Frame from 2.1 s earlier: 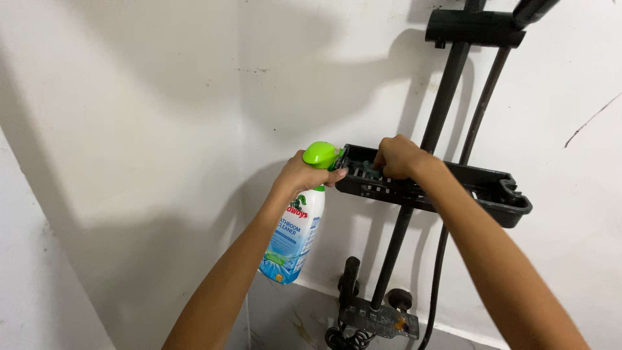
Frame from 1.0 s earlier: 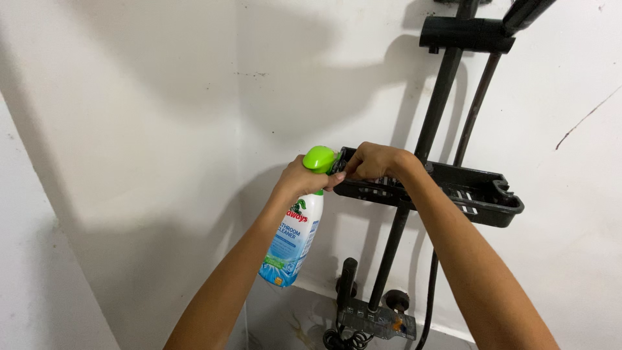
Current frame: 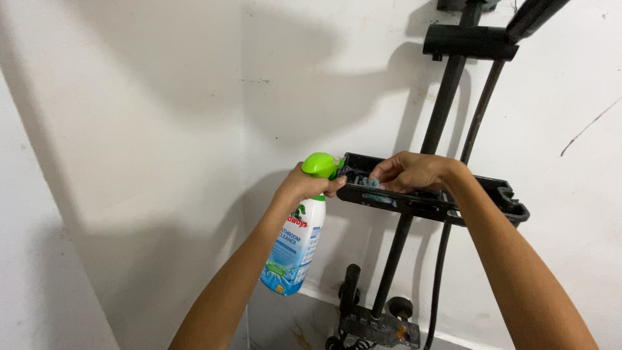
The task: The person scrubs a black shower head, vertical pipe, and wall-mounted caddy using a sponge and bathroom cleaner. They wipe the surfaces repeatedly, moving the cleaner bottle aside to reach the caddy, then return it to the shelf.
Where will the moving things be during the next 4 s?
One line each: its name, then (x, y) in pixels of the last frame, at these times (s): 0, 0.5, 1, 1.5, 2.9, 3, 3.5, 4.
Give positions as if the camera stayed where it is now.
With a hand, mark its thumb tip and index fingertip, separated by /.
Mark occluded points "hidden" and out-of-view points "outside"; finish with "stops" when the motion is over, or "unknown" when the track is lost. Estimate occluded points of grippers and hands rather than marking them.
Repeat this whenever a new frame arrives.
small blue-green sponge: (373, 185) (362, 179) (350, 178) (354, 171) (368, 167) (373, 168) (372, 172) (371, 177)
right hand: (384, 190)/(372, 188) (375, 184)/(364, 184) (357, 183)/(350, 179) (361, 174)/(357, 168) (379, 173)/(366, 169) (387, 176)/(376, 171) (355, 174)/(349, 169) (383, 178)/(382, 178)

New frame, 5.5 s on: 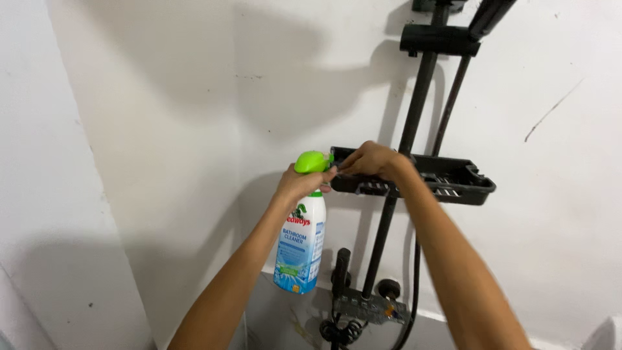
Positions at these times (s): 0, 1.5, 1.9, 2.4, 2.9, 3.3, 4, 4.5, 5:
bathroom cleaner spray bottle with green top: (302, 228) (295, 219) stops
small blue-green sponge: (339, 169) (365, 166) (365, 169) (364, 174) (337, 163) (364, 161) (394, 158) (380, 157) (382, 171)
right hand: (350, 173)/(346, 168) (371, 164)/(369, 162) (341, 165)/(337, 159) (373, 169)/(377, 170) (349, 166)/(339, 157) (382, 154)/(374, 156) (408, 160)/(400, 160) (391, 165)/(385, 166) (394, 175)/(386, 175)

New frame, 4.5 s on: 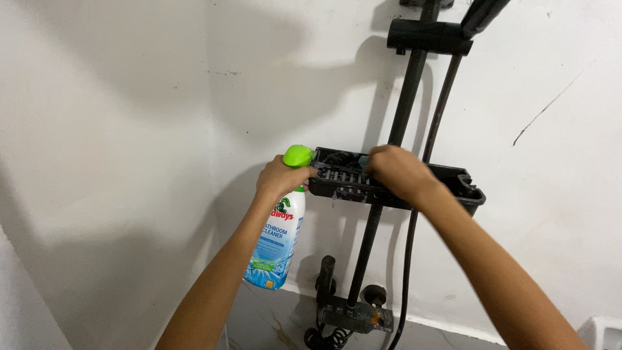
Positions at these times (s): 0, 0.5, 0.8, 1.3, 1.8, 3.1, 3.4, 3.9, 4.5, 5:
small blue-green sponge: (365, 162) (368, 176) (350, 170) hidden hidden hidden hidden hidden hidden hidden
right hand: (378, 170)/(371, 171) (380, 181)/(372, 181) (361, 178)/(350, 172) (395, 183)/(374, 189) (334, 182)/(323, 181) (319, 170)/(323, 162) (327, 181)/(324, 176) (321, 170)/(322, 162) (339, 164)/(337, 161) (359, 175)/(359, 171)

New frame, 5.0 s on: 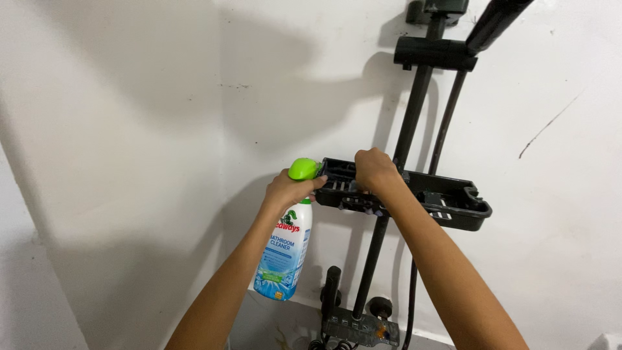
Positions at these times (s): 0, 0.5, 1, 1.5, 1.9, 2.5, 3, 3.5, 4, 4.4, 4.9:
small blue-green sponge: hidden hidden hidden hidden hidden hidden (353, 197) (350, 186) (334, 186) (364, 193) (332, 186)
right hand: (366, 184)/(367, 179) (342, 188)/(339, 182) (336, 178)/(330, 171) (364, 177)/(366, 174) (333, 176)/(332, 168) (333, 186)/(333, 189) (359, 191)/(345, 193) (354, 187)/(352, 188) (337, 188)/(337, 186) (365, 194)/(365, 191) (332, 187)/(333, 182)

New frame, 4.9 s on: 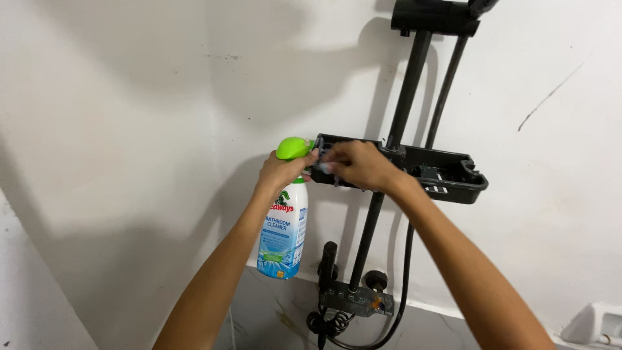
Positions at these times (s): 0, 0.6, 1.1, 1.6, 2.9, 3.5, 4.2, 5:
small blue-green sponge: (327, 167) (360, 171) (349, 145) (337, 151) (315, 141) hidden hidden (324, 135)
right hand: (326, 168)/(327, 162) (362, 173)/(363, 171) (353, 143)/(352, 145) (340, 157)/(340, 152) (322, 140)/(318, 135) (363, 147)/(364, 147) (334, 135)/(342, 144) (319, 135)/(331, 140)

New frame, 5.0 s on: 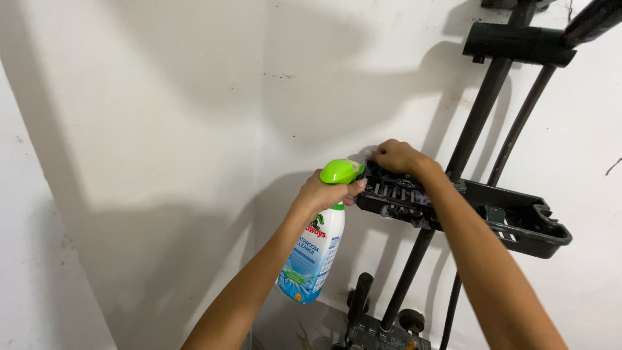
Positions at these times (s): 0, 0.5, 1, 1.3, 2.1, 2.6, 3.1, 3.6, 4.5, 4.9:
small blue-green sponge: (372, 156) (374, 158) (383, 165) (389, 169) (376, 182) (402, 169) (391, 184) (403, 195) (412, 195) (423, 194)
right hand: (367, 155)/(378, 160) (375, 156)/(387, 166) (376, 155)/(392, 177) (389, 170)/(395, 164) (383, 179)/(375, 169) (406, 166)/(398, 158) (401, 187)/(394, 180) (420, 197)/(400, 195) (423, 196)/(411, 194) (435, 194)/(423, 191)

